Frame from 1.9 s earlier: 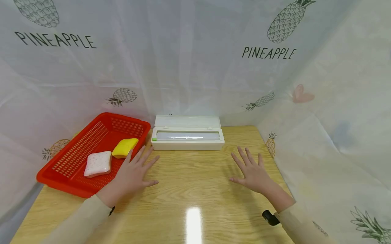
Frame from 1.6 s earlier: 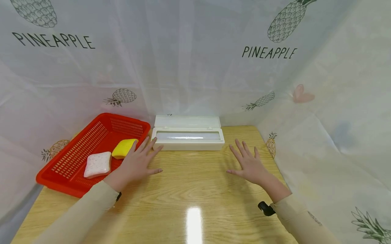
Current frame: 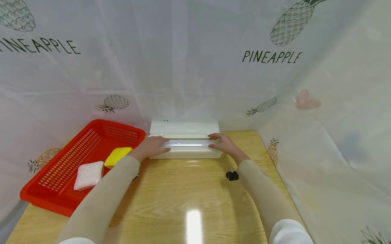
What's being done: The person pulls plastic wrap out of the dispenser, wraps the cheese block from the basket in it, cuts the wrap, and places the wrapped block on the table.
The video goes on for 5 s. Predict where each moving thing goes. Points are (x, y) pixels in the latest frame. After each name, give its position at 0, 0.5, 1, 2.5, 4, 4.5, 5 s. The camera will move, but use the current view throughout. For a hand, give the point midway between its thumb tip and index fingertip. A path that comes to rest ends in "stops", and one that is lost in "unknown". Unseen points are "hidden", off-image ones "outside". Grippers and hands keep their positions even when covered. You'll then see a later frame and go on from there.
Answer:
clear plastic wrap sheet: (188, 144) (185, 143) (186, 142) (185, 136) (183, 121) (184, 117) (184, 132)
left hand: (169, 145) (161, 143) (158, 142) (155, 133) (147, 101) (143, 93) (135, 113)
right hand: (209, 142) (208, 143) (213, 144) (216, 130) (227, 99) (232, 91) (240, 112)

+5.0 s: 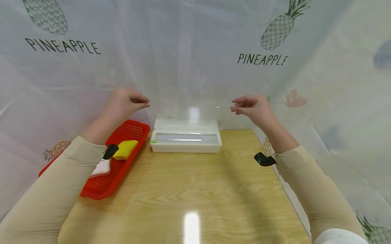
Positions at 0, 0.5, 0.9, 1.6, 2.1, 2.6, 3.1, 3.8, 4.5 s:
clear plastic wrap sheet: (189, 117) (189, 133) (188, 136) (188, 134) (189, 155) (189, 148) (189, 120) (190, 101) (191, 129)
left hand: (147, 104) (140, 129) (138, 135) (140, 134) (140, 167) (140, 154) (144, 103) (146, 64) (136, 120)
right hand: (235, 105) (239, 129) (243, 133) (247, 129) (241, 161) (246, 151) (245, 99) (248, 68) (249, 121)

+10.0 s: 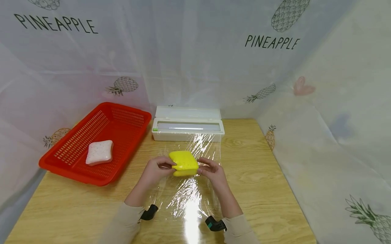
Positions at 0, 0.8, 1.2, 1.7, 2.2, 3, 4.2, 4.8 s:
yellow cheese block: (184, 163) (189, 175) stops
clear plastic wrap sheet: (186, 178) (186, 178) (186, 178) (186, 178) (186, 178) (189, 175) (189, 167) (189, 166)
left hand: (175, 170) (181, 186) (181, 189) (166, 198) (154, 222) (152, 222) (153, 180) (158, 180)
right hand: (199, 168) (199, 186) (199, 187) (215, 196) (225, 215) (227, 220) (226, 177) (220, 178)

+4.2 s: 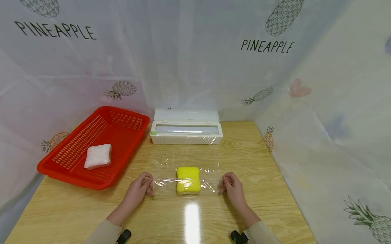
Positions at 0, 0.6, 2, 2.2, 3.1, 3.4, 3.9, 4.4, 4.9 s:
left hand: (151, 183) (157, 183) (165, 187) (176, 194) (156, 192) (156, 190) (183, 192) (185, 194) (184, 188)
right hand: (224, 179) (219, 180) (212, 186) (203, 194) (218, 194) (215, 189) (193, 192) (190, 193) (190, 188)

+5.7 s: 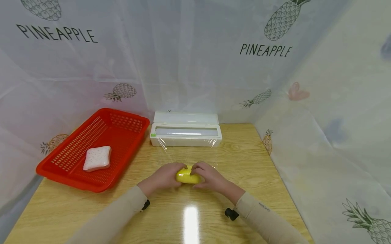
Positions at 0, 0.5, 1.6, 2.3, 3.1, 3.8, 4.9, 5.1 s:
yellow cheese block: (188, 176) (186, 166) (188, 161) stops
left hand: (183, 179) (184, 169) (185, 162) (185, 159) (161, 158) (162, 164) (156, 161) (157, 160)
right hand: (193, 184) (192, 171) (191, 161) (192, 159) (214, 157) (215, 162) stops

